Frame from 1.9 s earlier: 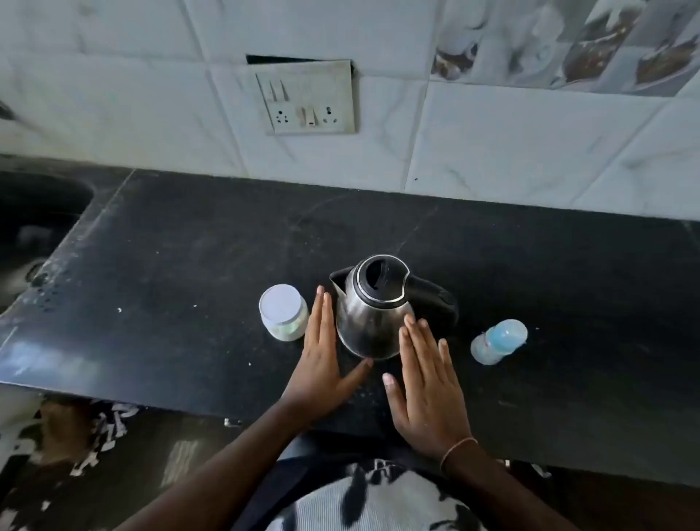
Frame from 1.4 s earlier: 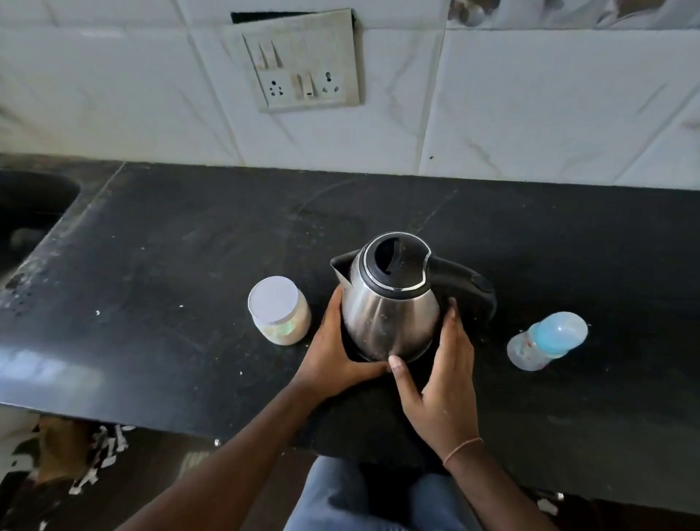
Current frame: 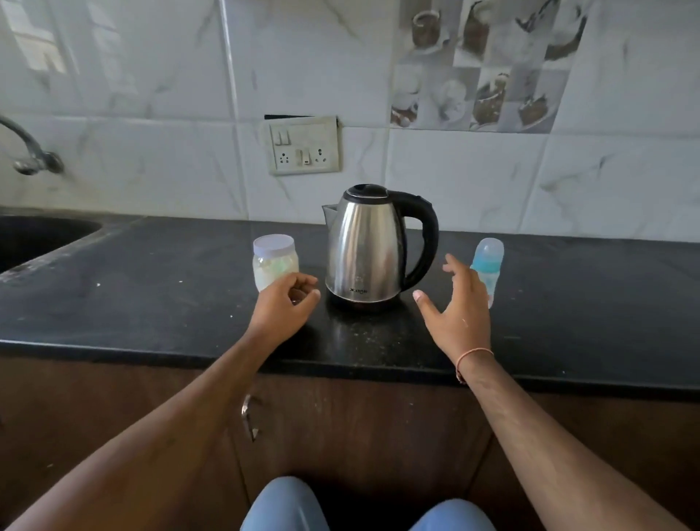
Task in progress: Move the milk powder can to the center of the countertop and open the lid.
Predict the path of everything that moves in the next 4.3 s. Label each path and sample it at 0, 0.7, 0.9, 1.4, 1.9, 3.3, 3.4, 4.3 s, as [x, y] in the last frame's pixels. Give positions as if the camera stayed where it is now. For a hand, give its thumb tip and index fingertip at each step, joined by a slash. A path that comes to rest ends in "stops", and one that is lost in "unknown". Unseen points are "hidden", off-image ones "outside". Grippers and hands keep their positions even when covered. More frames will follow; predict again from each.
clear milk powder jar: [276, 266] [277, 271] [295, 279] [376, 307] [380, 303] [374, 309] stops
white jar lid: [273, 244] [274, 247] [293, 255] [377, 279] [381, 274] [376, 275] stops
left hand: [315, 294]/[313, 285] [301, 292]/[265, 263] [319, 305]/[286, 279] [381, 347]/[369, 302] [385, 344]/[378, 292] [388, 295]/[372, 258] [395, 295]/[379, 249] [397, 290]/[386, 247]
right hand: [418, 292]/[448, 258] [399, 307]/[416, 268] [396, 309]/[413, 269] [368, 329]/[380, 282] [372, 320]/[388, 282] [365, 319]/[376, 279] stops

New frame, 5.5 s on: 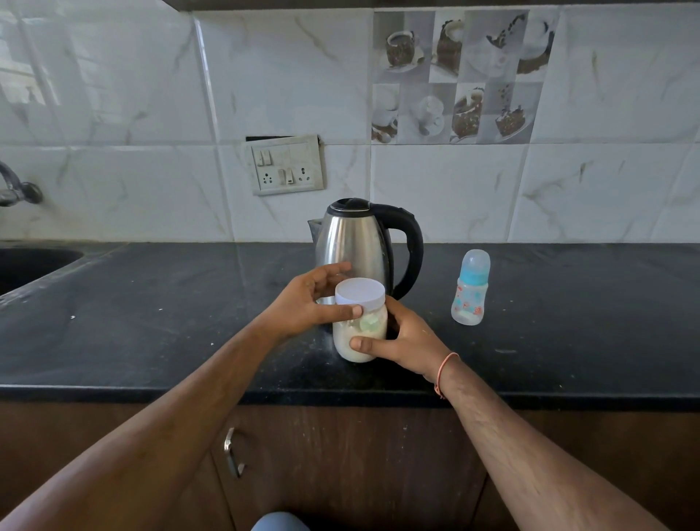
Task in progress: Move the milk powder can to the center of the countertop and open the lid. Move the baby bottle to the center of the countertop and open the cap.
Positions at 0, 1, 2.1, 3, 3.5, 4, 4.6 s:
clear milk powder jar: [360, 327] [359, 324] [317, 318] [272, 288] stops
white jar lid: [360, 292] [287, 286] [229, 322] [220, 316] stops
printed baby bottle: [469, 302] [469, 302] [469, 302] [469, 302] [469, 302] [469, 299] [394, 324]
clear bottle cap: [476, 262] [476, 262] [476, 262] [476, 262] [476, 262] [475, 263] [397, 280]
teal bottle ring with nipple: [474, 276] [474, 276] [474, 276] [474, 276] [474, 276] [473, 277] [397, 296]
small green scoop: hidden [361, 306] [319, 301] [272, 272] stops
left hand: [356, 311]/[349, 266] [280, 256]/[295, 297] [246, 331]/[224, 319] [232, 321]/[203, 300] [272, 341]/[272, 314] [355, 339]/[359, 318] [386, 362]/[369, 298]
right hand: [351, 340]/[360, 297] [349, 343]/[362, 296] [312, 343]/[332, 291] [284, 328]/[303, 286] [426, 308]/[434, 300] [445, 300]/[485, 277] [381, 329]/[400, 293]

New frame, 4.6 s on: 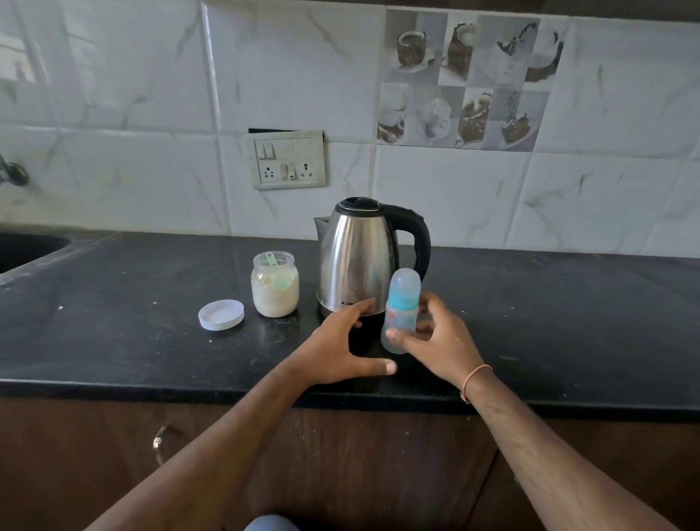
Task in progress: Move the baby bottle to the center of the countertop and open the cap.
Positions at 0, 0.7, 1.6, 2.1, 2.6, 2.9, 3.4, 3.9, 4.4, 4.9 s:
printed baby bottle: [399, 327] [382, 334] stops
clear bottle cap: [406, 282] [386, 286] [386, 286] [394, 278] [471, 293] [482, 302] stops
teal bottle ring with nipple: [404, 299] [382, 305] [385, 306] [385, 302] [385, 300] stops
left hand: [393, 366]/[375, 300] [393, 346]/[383, 323] [391, 346]/[383, 323] [392, 347]/[380, 324] [392, 347]/[382, 325] [392, 347]/[383, 322] [391, 346]/[380, 320] [394, 347]/[384, 324] [391, 345]/[383, 328] [393, 356]/[384, 327]
right hand: [388, 332]/[407, 296] [379, 299]/[389, 276] [369, 300]/[381, 289] [389, 296]/[377, 277] [459, 306]/[466, 278] [465, 311]/[483, 293] [460, 309]/[496, 281] [375, 310]/[390, 286] [382, 305]/[396, 278] [380, 302]/[398, 277]

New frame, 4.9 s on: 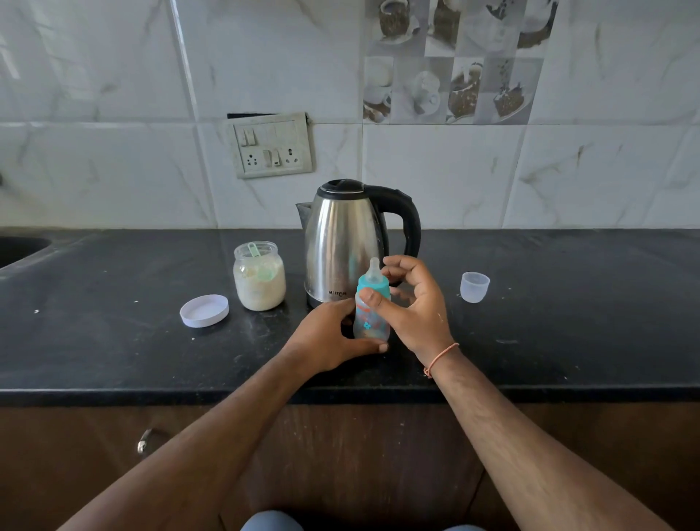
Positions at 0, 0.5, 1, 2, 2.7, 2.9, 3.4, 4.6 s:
teal bottle ring with nipple: [373, 282] [373, 283] [372, 283] [372, 281] [372, 281] [373, 281] [372, 282] [493, 251]
right hand: [366, 290]/[385, 262] [367, 288]/[387, 256] [378, 288]/[386, 256] [383, 282]/[390, 253] [383, 282]/[386, 253] [373, 282]/[385, 251] [375, 280]/[385, 251] [473, 260]/[480, 236]

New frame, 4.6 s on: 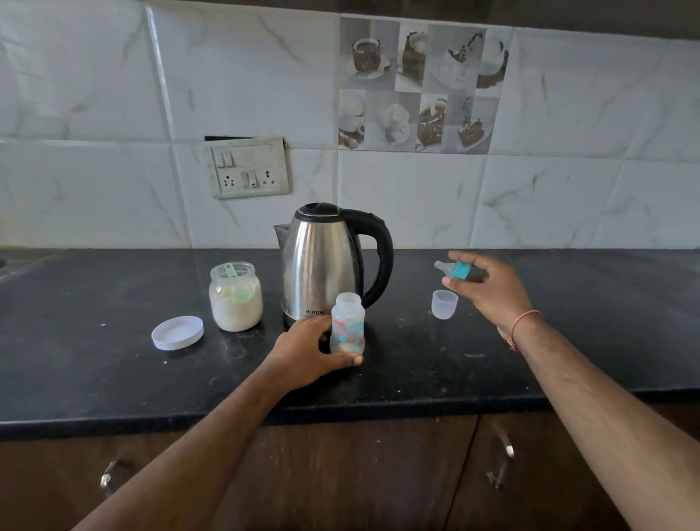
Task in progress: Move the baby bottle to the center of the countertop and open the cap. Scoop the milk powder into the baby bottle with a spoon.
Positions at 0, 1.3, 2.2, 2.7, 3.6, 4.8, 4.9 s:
clear milk powder jar: [235, 298] [235, 298] [235, 298] [235, 298] [274, 319] [284, 324] [284, 324]
printed baby bottle: [348, 328] [349, 320] [351, 321] [346, 324] [342, 324] [326, 336] [326, 336]
teal bottle ring with nipple: [459, 270] [446, 293] stops
small green scoop: [235, 280] [235, 280] [235, 280] [235, 280] [274, 300] [299, 300] [302, 301]
left hand: [361, 360]/[347, 334] [366, 348]/[350, 323] [361, 354]/[351, 327] [269, 310]/[230, 274] [305, 343]/[264, 306] [312, 360]/[281, 298] [311, 362]/[280, 298]
right hand: [442, 279]/[448, 257] [428, 309]/[438, 277] [345, 337]/[364, 298] [343, 340]/[358, 301] [339, 341]/[355, 300] [294, 293]/[309, 292] [298, 285]/[311, 289]

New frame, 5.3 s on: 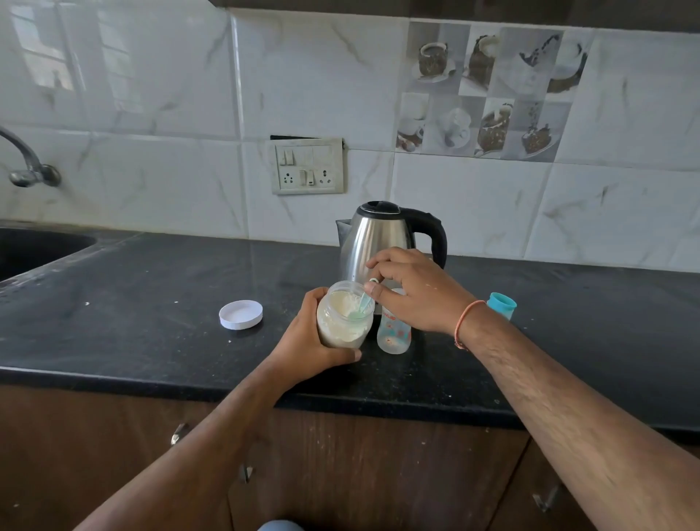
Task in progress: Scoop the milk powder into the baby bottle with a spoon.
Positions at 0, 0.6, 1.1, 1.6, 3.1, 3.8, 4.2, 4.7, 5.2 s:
small green scoop: [362, 303] [342, 309] [348, 310] [356, 289] [409, 290] [412, 271] [414, 274] [408, 276] [410, 283]
right hand: [367, 283]/[370, 289] [351, 289]/[354, 297] [358, 291]/[358, 308] [373, 270]/[367, 285] [421, 282]/[420, 285] [438, 257]/[432, 260] [437, 262]/[432, 265] [434, 263]/[428, 266] [436, 270]/[430, 274]

